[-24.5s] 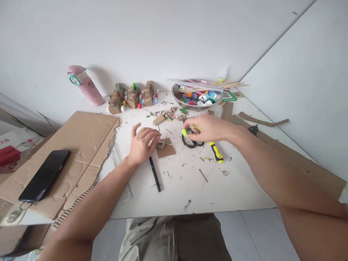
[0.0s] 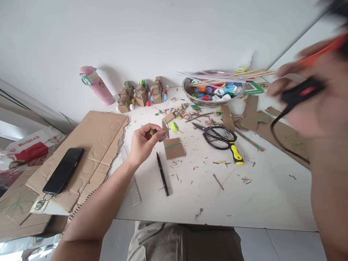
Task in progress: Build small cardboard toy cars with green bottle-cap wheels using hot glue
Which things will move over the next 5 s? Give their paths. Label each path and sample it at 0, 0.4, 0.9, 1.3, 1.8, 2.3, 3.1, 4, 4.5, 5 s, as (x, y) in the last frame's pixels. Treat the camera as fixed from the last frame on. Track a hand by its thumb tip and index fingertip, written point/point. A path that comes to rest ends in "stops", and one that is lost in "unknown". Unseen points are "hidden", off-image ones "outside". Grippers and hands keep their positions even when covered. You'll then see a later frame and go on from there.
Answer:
green bottle cap: (174, 127) (175, 127) (177, 128) (177, 129) (178, 130) (177, 129) (179, 130) (181, 132) (164, 120) (180, 131)
small cardboard car body with stick axles: (163, 131) (164, 132) (165, 132) (166, 133) (167, 133) (166, 133) (167, 133) (169, 135) (155, 127) (168, 135)
black hot glue gun: hidden (223, 124) (225, 127) (225, 127) (227, 128) (228, 128) (231, 127) (238, 123) (306, 119) (292, 144)
left hand: (169, 131)/(161, 134) (171, 132)/(161, 134) (172, 132)/(161, 135) (171, 133)/(162, 135) (171, 133)/(163, 136) (171, 133)/(163, 135) (172, 134)/(163, 135) (176, 136)/(165, 138) (160, 125)/(152, 128) (175, 136)/(165, 137)

